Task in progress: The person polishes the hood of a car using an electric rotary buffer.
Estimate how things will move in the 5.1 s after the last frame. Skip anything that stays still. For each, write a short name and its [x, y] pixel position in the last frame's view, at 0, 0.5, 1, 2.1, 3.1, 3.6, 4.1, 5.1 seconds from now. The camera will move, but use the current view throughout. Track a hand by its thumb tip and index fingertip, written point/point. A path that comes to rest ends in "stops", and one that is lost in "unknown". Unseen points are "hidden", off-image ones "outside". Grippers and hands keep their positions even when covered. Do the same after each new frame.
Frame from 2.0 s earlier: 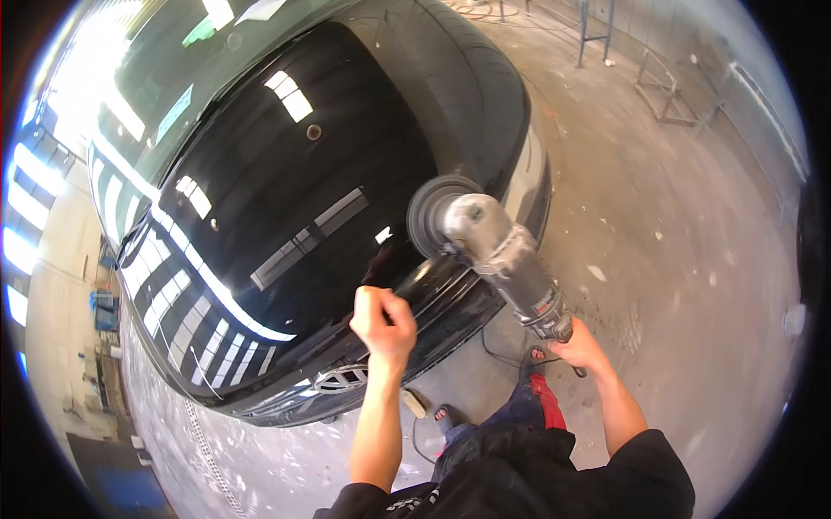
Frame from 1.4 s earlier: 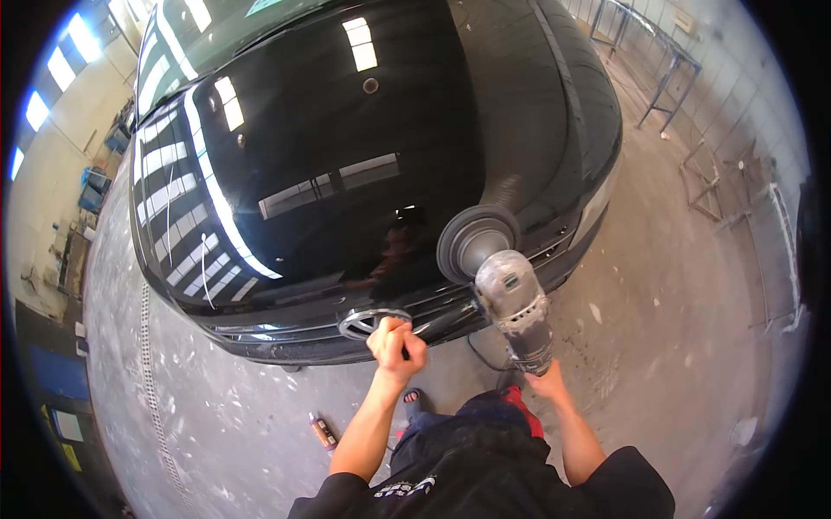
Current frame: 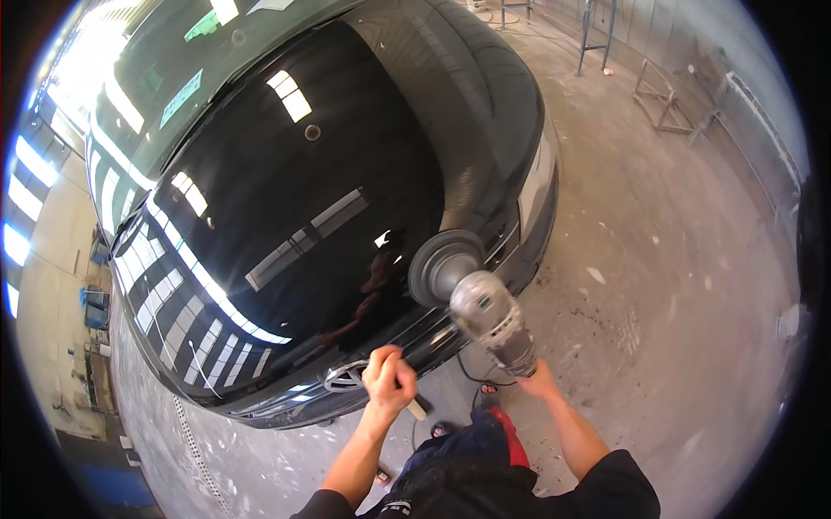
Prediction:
gray corded electric rotary buffer: [487, 311] [522, 276] [369, 375] [286, 434] [225, 430] [288, 417] [231, 424] [247, 393]
left hand: [398, 363]/[402, 352] [449, 313]/[451, 303] [278, 427]/[271, 421] [231, 446]/[241, 452] [197, 440]/[207, 445] [220, 427]/[224, 432] [199, 439]/[206, 442] [189, 397]/[183, 399]
right hand: [516, 376]/[515, 365] [517, 355]/[516, 344] [422, 413]/[422, 403] [344, 467]/[346, 450] [269, 470]/[271, 456] [374, 477]/[376, 470] [292, 474]/[298, 464] [353, 478]/[351, 476]

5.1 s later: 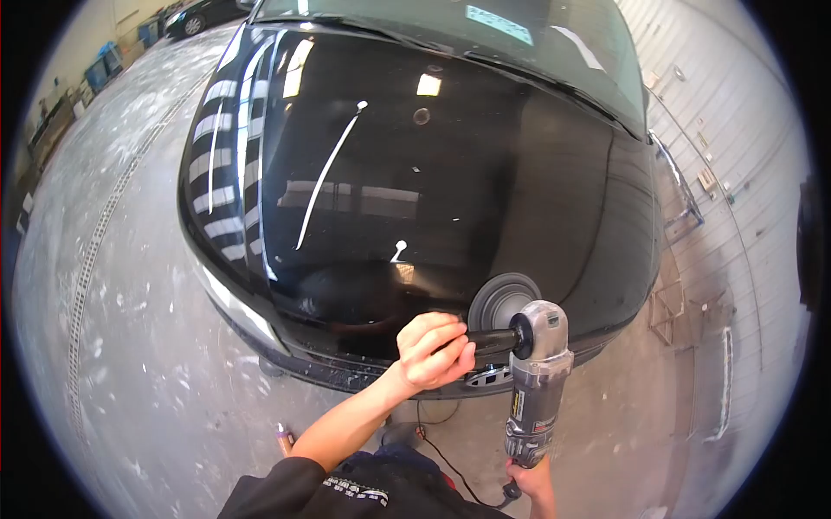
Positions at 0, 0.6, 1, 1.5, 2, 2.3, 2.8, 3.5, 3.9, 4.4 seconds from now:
gray corded electric rotary buffer: [538, 361] [342, 348] [277, 212] [316, 281] [490, 342] [528, 361] [367, 329] [424, 316] [546, 368] [396, 361]
left hand: [468, 338]/[465, 337] [227, 368]/[219, 370] [186, 206]/[181, 226] [193, 276]/[191, 291] [376, 292]/[365, 304] [449, 315]/[442, 321] [242, 276]/[239, 283] [324, 209]/[318, 223] [518, 280]/[513, 286] [302, 295]/[302, 296]
right hand: [509, 467]/[510, 464] [425, 446]/[430, 433] [369, 359]/[370, 351] [398, 420]/[402, 401] [480, 464]/[482, 462] [499, 470]/[501, 463] [386, 456]/[395, 443] [406, 454]/[415, 443] [479, 465]/[480, 462] [386, 472]/[398, 463]

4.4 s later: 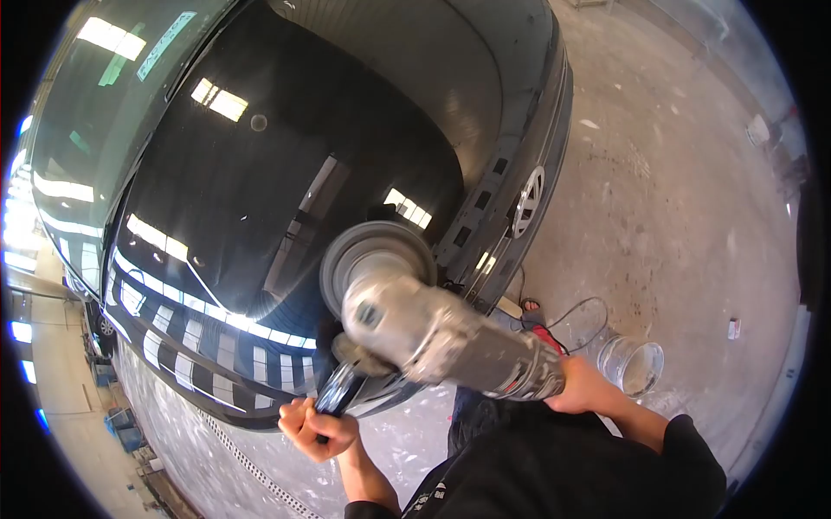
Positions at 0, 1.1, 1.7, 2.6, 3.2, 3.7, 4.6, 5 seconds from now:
gray corded electric rotary buffer: [431, 337] [561, 219] [339, 369] [178, 263] [179, 385] [415, 381] [125, 291] [174, 116]
left hand: [310, 416]/[313, 411] [477, 245]/[480, 247] [262, 448]/[272, 452] [118, 275]/[129, 291] [146, 401]/[156, 413] [293, 442]/[281, 449] [110, 352]/[121, 365] [105, 200]/[110, 222]
right hand: [544, 399]/[546, 376] [587, 322]/[580, 303] [502, 406]/[498, 379] [316, 365]/[323, 342] [289, 449]/[291, 440] [531, 439]/[527, 430] [185, 320]/[178, 264] [294, 150]/[289, 105]

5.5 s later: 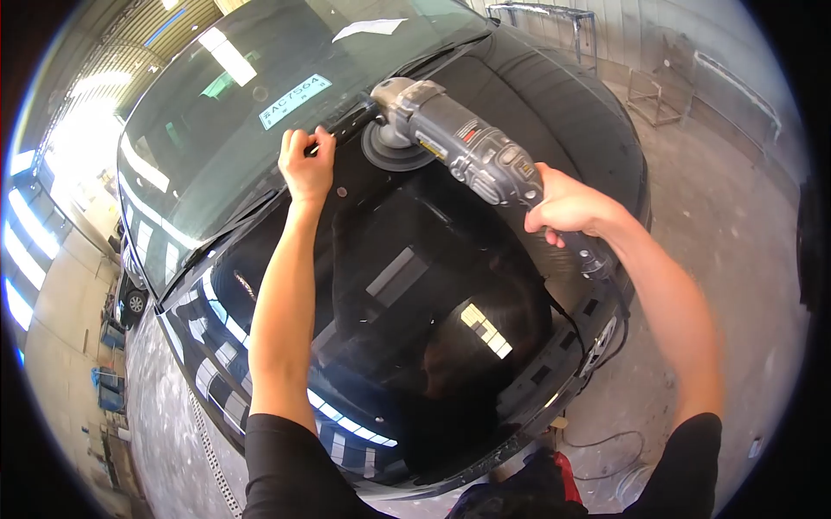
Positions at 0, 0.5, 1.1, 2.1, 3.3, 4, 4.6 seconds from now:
gray corded electric rotary buffer: [452, 135] [287, 265] [299, 306] [285, 253] [413, 174] [266, 300] [325, 297]
left hand: [322, 129]/[313, 147] [195, 303]/[200, 321] [195, 331]/[202, 352] [183, 275]/[189, 293] [280, 165]/[276, 189] [179, 320]/[188, 339] [203, 299]/[210, 322]
right hand: [534, 226]/[523, 188] [405, 332]/[400, 295] [418, 386]/[418, 348] [381, 332]/[384, 299] [504, 279]/[489, 233] [374, 383]/[377, 342] [439, 404]/[446, 364]

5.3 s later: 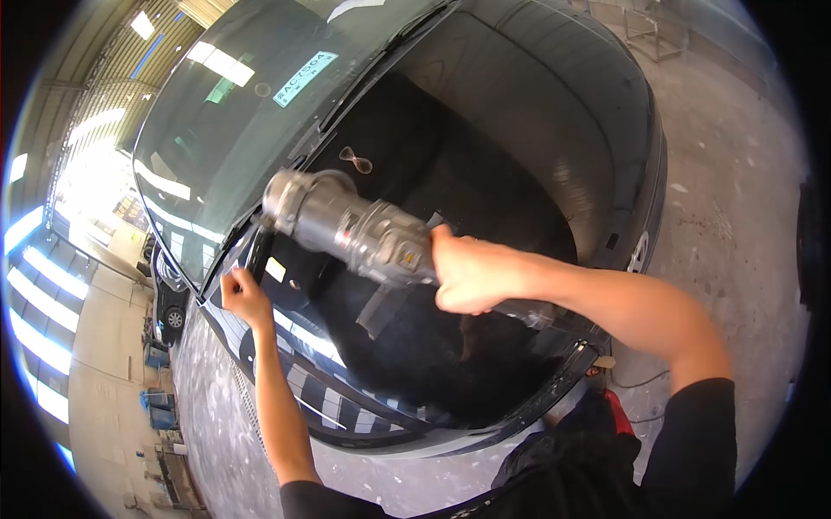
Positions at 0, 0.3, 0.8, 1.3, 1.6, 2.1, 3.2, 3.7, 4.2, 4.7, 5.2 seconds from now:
gray corded electric rotary buffer: [340, 223] [311, 311] [487, 179] [460, 190] [361, 285] [409, 334] [410, 371] [483, 381] [569, 389] [440, 417] [238, 357]
left hand: [234, 267]/[243, 287] [233, 368]/[247, 382] [332, 186]/[335, 218] [308, 205]/[312, 235] [249, 328]/[262, 344] [285, 383]/[298, 395] [297, 410]/[309, 418] [368, 437]/[378, 446] [474, 469]/[465, 469] [357, 475]/[353, 479] [211, 370]/[226, 377]
right hand: [459, 293]/[458, 259] [431, 348]/[417, 311] [594, 283]/[584, 242] [569, 290]/[561, 250] [486, 352]/[482, 312] [548, 391]/[539, 356] [535, 433]/[533, 381] [599, 441]/[599, 396] [630, 438]/[627, 418] [563, 472]/[559, 430] [321, 390]/[313, 374]

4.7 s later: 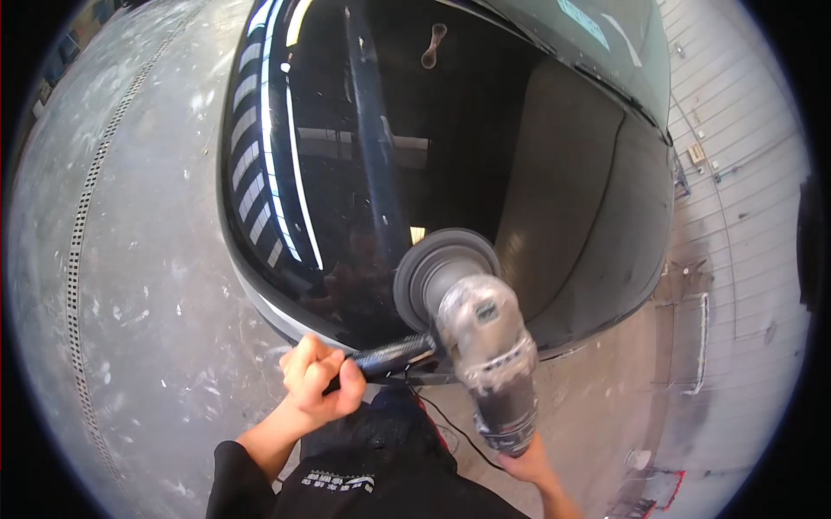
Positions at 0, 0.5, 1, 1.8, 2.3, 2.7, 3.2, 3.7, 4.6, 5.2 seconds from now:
gray corded electric rotary buffer: [484, 344] [438, 62] [482, 266] [504, 407] [377, 353] [236, 260] [351, 388] [304, 277] [321, 343] [403, 411]
left hand: [348, 358]/[339, 362] [278, 9]/[266, 40] [302, 173]/[278, 210] [450, 403]/[445, 412] [252, 256]/[231, 271] [146, 141]/[144, 165] [298, 290]/[269, 291] [234, 106]/[215, 136] [241, 192]/[216, 215] [355, 337]/[334, 345]
right hand: [495, 455]/[512, 416] [518, 237]/[505, 205] [497, 401]/[505, 358] [456, 465]/[464, 454] [341, 461]/[358, 439] [240, 399]/[272, 388] [271, 448]/[296, 434] [267, 413]/[299, 401] [280, 448]/[307, 435] [324, 456]/[342, 446]

